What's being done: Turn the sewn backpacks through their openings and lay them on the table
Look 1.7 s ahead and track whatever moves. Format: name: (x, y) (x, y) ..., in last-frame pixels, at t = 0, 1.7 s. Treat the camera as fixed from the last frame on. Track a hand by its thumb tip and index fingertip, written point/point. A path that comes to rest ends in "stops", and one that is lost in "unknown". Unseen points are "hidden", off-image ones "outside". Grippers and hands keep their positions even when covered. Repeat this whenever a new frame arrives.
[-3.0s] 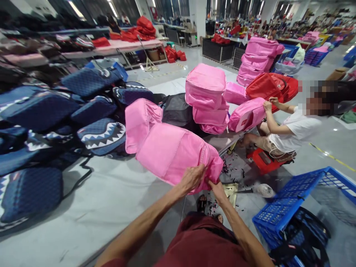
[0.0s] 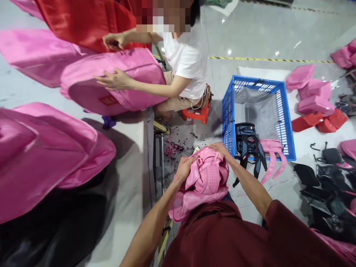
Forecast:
pink backpack: (201, 182) (198, 207)
left hand: (199, 155)/(190, 164) (169, 187)/(169, 190)
right hand: (205, 142)/(216, 149) (206, 168)/(217, 173)

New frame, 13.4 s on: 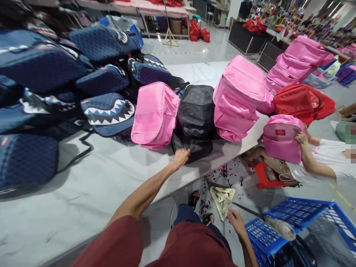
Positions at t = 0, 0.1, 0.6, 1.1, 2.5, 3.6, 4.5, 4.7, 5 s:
blue checkered backpack with black lining: (192, 146) (195, 156) (204, 195) (202, 167) (201, 171) (223, 193) (291, 233) (300, 226) (290, 227)
left hand: (190, 155)/(190, 154) (192, 174)/(193, 172) (188, 239)/(199, 225) (205, 196)/(196, 180) (183, 192)/(180, 204) unknown

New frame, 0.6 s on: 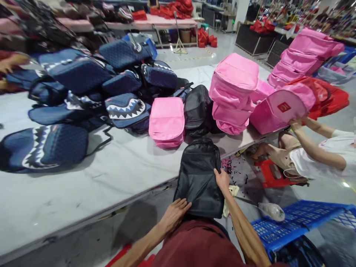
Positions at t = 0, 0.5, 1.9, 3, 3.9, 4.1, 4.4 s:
blue checkered backpack with black lining: (199, 179) (193, 148) (192, 151) (208, 168) (277, 213) (287, 208) (277, 208)
left hand: (182, 214)/(193, 204) (193, 171)/(188, 160) (173, 164)/(171, 174) unknown
right hand: (215, 169)/(217, 170) (208, 175)/(208, 170) (203, 136)/(205, 134) (214, 174)/(217, 164) (301, 217)/(294, 220) unknown

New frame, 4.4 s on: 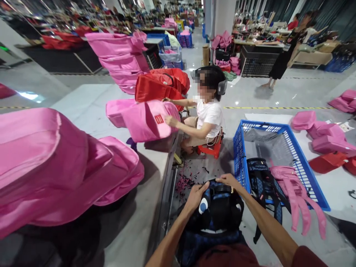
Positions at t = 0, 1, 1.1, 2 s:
blue checkered backpack with black lining: (217, 219) (216, 232) (216, 227) (213, 239)
left hand: (212, 181)/(203, 193) (210, 192)/(201, 203) (198, 191)/(191, 200) (185, 215)/(183, 221)
right hand: (215, 179)/(223, 183) (241, 194)/(237, 198) (238, 196)/(240, 203) (225, 187)/(232, 199)

